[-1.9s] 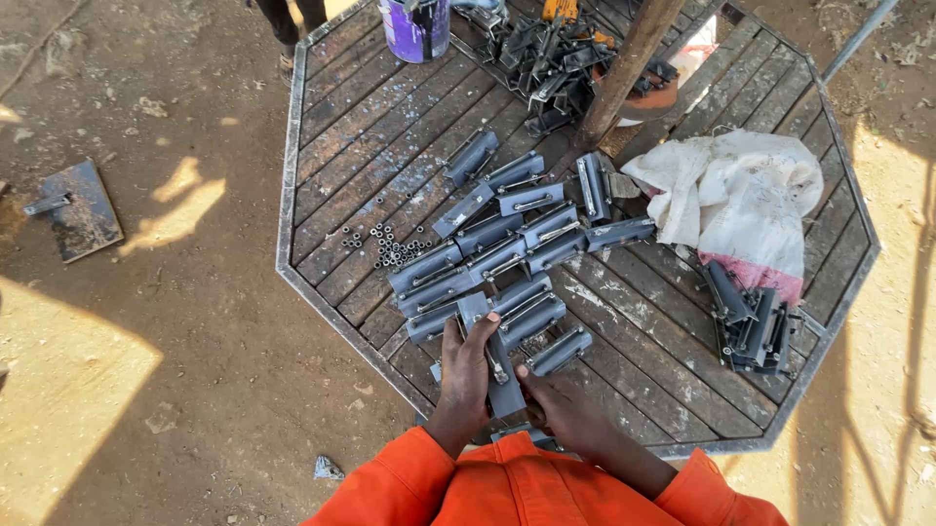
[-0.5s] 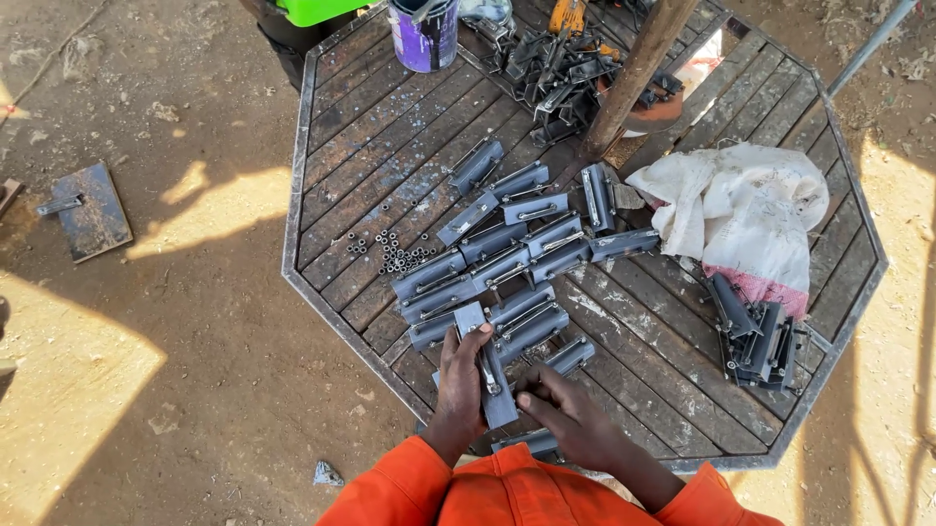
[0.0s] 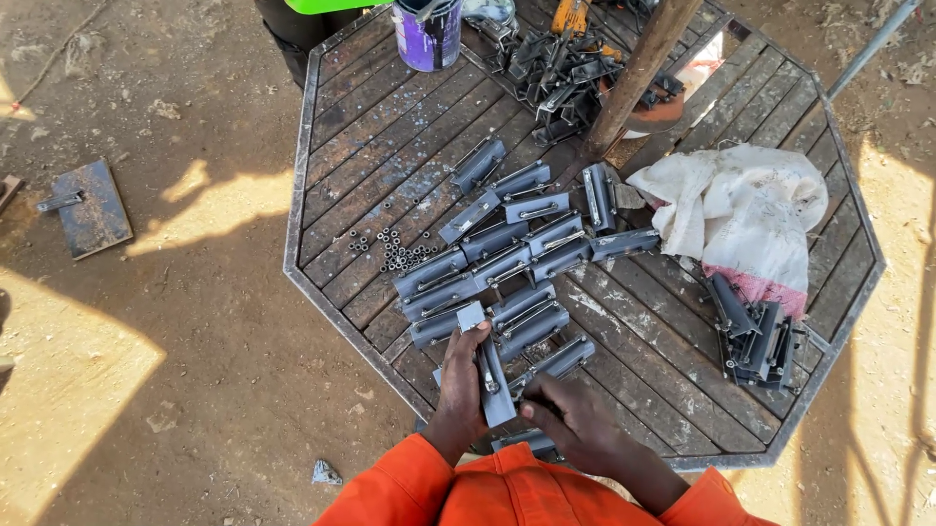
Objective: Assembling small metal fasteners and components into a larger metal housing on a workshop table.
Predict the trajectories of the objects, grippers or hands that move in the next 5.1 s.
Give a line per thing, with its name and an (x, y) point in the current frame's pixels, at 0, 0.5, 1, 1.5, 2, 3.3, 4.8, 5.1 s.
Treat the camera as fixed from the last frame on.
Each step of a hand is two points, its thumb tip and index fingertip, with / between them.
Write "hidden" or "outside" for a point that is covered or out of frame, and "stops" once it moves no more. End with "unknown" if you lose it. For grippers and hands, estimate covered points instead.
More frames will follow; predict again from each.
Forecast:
grey metal bracket with bolts: (487, 365) (485, 366) (477, 373) (500, 379) (507, 390) (501, 382) stops
left hand: (483, 326)/(487, 333) (481, 326)/(488, 306) (456, 335)/(485, 337) (508, 342)/(507, 346) (533, 355)/(524, 357) (529, 355)/(522, 350) (535, 367)/(531, 357) (535, 364)/(532, 353)
right hand: (522, 407)/(531, 417) (520, 389)/(533, 430) (559, 381)/(542, 370) (568, 361)/(545, 343) (562, 355)/(544, 347) (541, 370)/(539, 371) (547, 353)/(540, 389) (556, 356)/(547, 402)

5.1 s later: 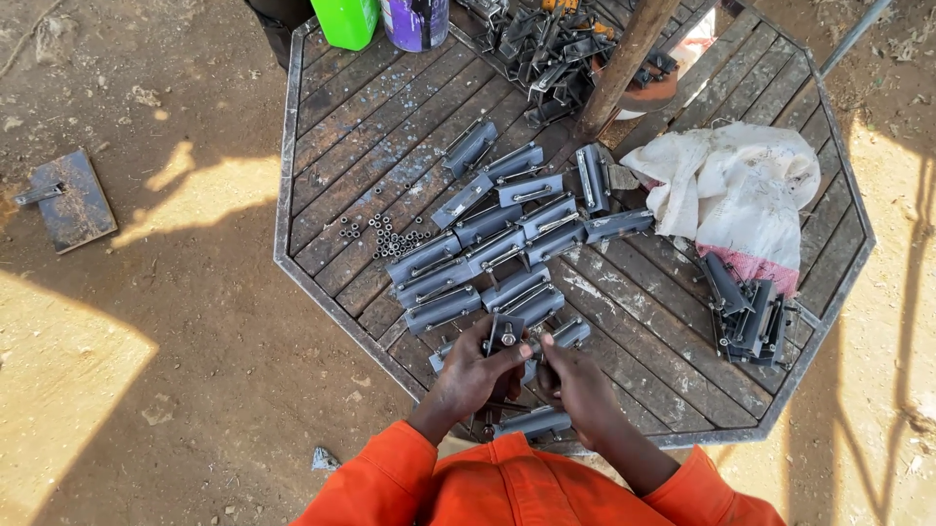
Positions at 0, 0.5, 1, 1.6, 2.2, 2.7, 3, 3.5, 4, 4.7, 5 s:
grey metal bracket with bolts: (502, 365) (506, 370) (504, 375) (490, 400) (486, 402) (489, 403) (492, 397) (506, 395) (516, 389) (531, 389) (537, 389)
left hand: (531, 346)/(528, 336) (531, 348)/(528, 341) (525, 352)/(523, 347) (477, 340)/(493, 346) (478, 353)/(463, 344) (479, 358)/(476, 350) (489, 352)/(490, 352) (506, 347)/(503, 351) (511, 346)/(510, 342) (523, 347)/(521, 344) (532, 350)/(530, 344)
right hand: (552, 339)/(543, 384) (547, 338)/(534, 372) (545, 347)/(550, 397) (560, 378)/(544, 379) (538, 411)/(517, 390) (532, 421)/(515, 408) (536, 423)/(527, 399) (550, 397)/(541, 418) (555, 411)/(558, 414) (573, 402)/(564, 402) (580, 388)/(583, 419)

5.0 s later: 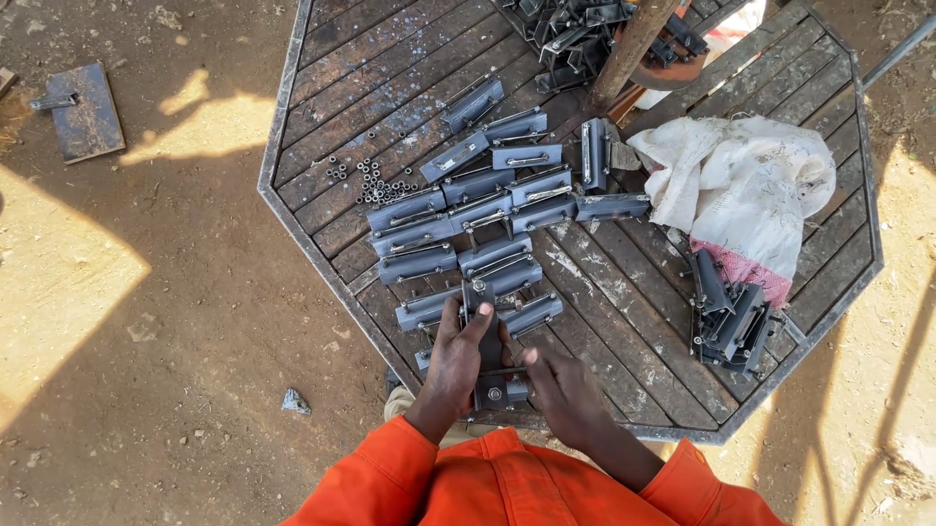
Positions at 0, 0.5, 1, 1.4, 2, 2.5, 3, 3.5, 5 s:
grey metal bracket with bolts: (487, 348) (479, 345) (487, 346) (480, 347) (503, 313) (532, 316) (669, 339) (757, 284) (730, 251)
grey metal bracket with bolts: (531, 314) (531, 314) (531, 314) (531, 314) (531, 314) (531, 314) (531, 314) (531, 314) (500, 328)
left hand: (488, 307)/(488, 302) (479, 301)/(480, 298) (490, 306)/(488, 301) (481, 309)/(480, 305) (521, 314)/(512, 276) (544, 303)/(524, 296) (581, 324)/(581, 310) (534, 335)/(555, 350) (511, 283)/(521, 286)
right hand: (531, 353)/(530, 385) (517, 368)/(520, 369) (524, 352)/(524, 379) (522, 370)/(518, 366) (521, 351)/(540, 380) (548, 355)/(556, 341) (649, 346)/(640, 354) (747, 299)/(769, 317) (591, 319)/(578, 299)

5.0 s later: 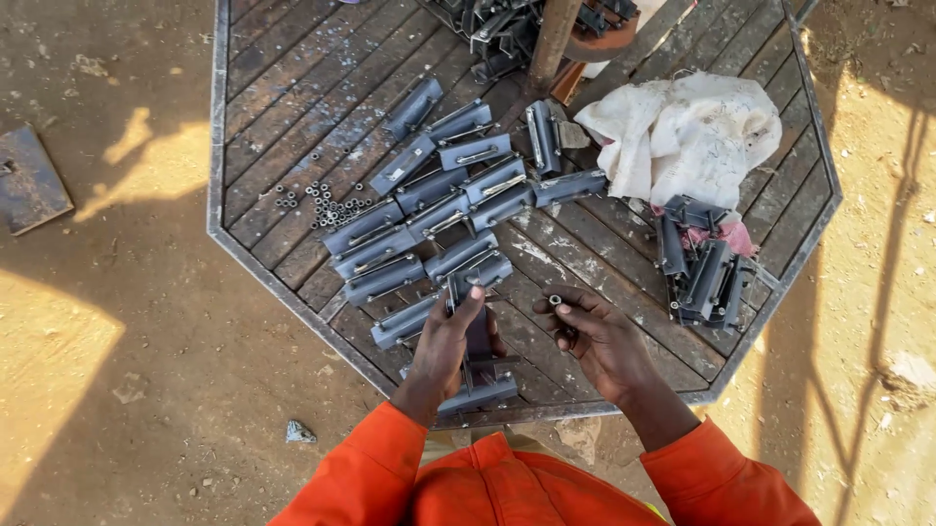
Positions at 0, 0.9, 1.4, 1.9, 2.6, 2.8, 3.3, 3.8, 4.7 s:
grey metal bracket with bolts: (474, 336) (379, 347) (378, 351) (391, 384) (400, 366) (399, 364) (399, 360) (397, 363) (402, 368)
small steel nut: (554, 301) hidden hidden (450, 349) (447, 349) (457, 337) (457, 335) (459, 339) (462, 347)
left hand: (477, 289)/(490, 288) (400, 312)/(403, 324) (405, 315)/(406, 325) (425, 328)/(437, 351) (430, 327)/(428, 332) (424, 321)/(431, 326) (426, 317)/(431, 321) (425, 323)/(424, 332) (434, 336)/(428, 336)
right hand: (562, 311)/(548, 292) (440, 321)/(432, 341) (439, 339)/(426, 331) (452, 356)/(438, 336) (469, 338)/(445, 352) (463, 345)/(445, 334) (459, 344)/(444, 326) (472, 332)/(445, 355) (474, 321)/(467, 343)

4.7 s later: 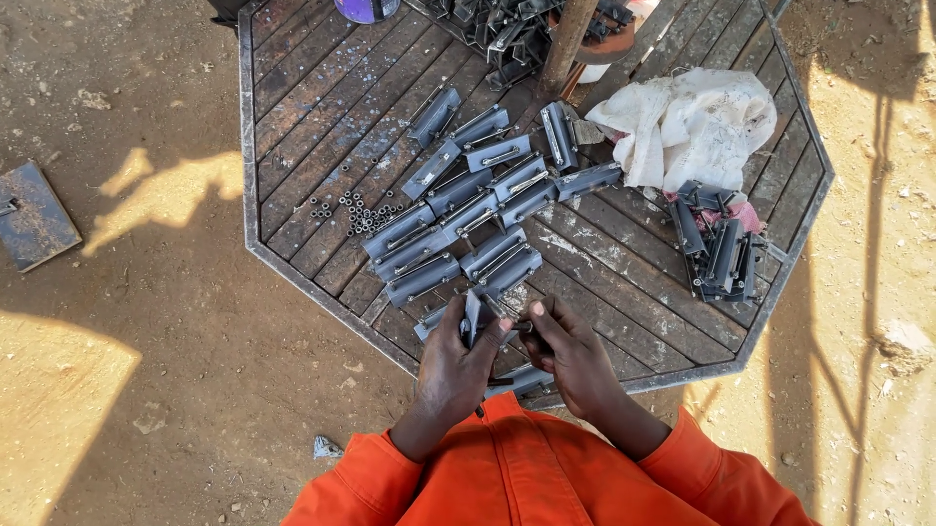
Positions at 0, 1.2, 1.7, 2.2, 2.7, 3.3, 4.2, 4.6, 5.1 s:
left hand: (502, 316)/(491, 320) (498, 316)/(497, 319) (499, 315)/(501, 327) (494, 312)/(507, 332) (499, 314)/(501, 325) (492, 321)/(487, 326) (491, 313)/(490, 312) stops
right hand: (535, 300)/(530, 322) (530, 328)/(518, 333) (528, 331)/(522, 336) (537, 338)/(528, 324) (530, 340)/(522, 327) (529, 325)/(510, 348) (534, 318)/(523, 329) (545, 312)/(520, 309) (535, 318)/(517, 311)

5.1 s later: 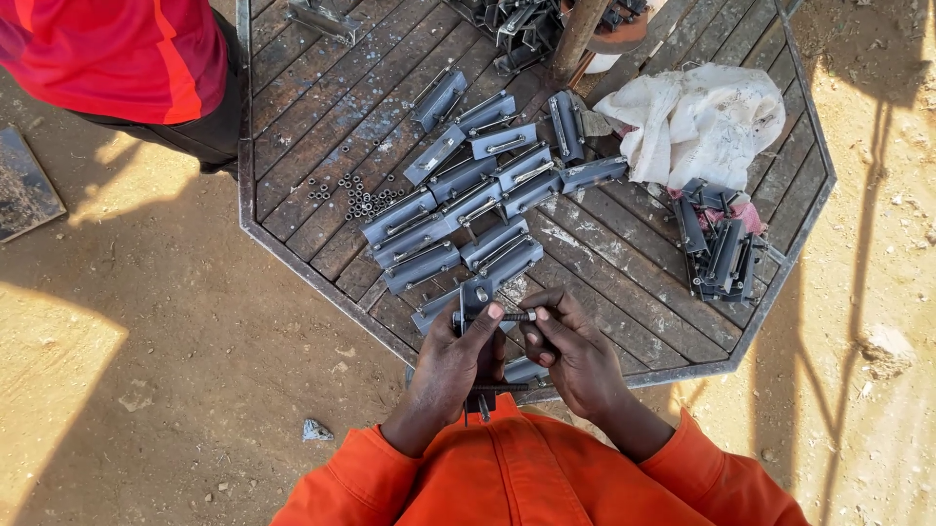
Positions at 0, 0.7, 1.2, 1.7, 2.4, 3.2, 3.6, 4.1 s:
left hand: (496, 302)/(502, 304) (494, 300)/(494, 305) (493, 305)/(484, 304) (502, 306)/(502, 311) (509, 311)/(510, 320) (511, 316)/(513, 323) (503, 312)/(504, 317) (494, 309)/(497, 316)
right hand: (541, 312)/(523, 304) (531, 320)/(516, 310) (530, 308)/(518, 326) (524, 326)/(520, 314) (526, 335)/(529, 327) (538, 333)/(529, 342) (537, 325)/(521, 341) (535, 332)/(527, 313)

